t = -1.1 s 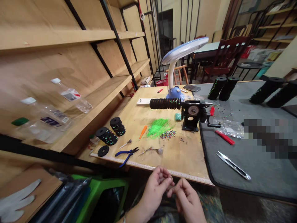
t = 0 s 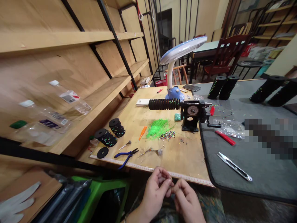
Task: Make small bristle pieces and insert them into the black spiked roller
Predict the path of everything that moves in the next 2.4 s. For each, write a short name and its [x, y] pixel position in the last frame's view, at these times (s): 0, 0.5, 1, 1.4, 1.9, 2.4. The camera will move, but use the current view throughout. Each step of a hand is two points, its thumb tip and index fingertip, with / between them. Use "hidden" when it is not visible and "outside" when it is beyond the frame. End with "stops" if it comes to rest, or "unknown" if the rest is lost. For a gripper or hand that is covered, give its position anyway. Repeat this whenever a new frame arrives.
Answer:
left hand: [173, 177]/[168, 179] [173, 179]/[170, 179] [169, 185]/[174, 178] [169, 184]/[171, 174] [166, 171]/[165, 177] [161, 177]/[156, 181]
right hand: [173, 183]/[174, 195] [173, 182]/[173, 193] [171, 184]/[171, 190] [173, 182]/[173, 191] [171, 184]/[169, 191] [180, 174]/[177, 178]

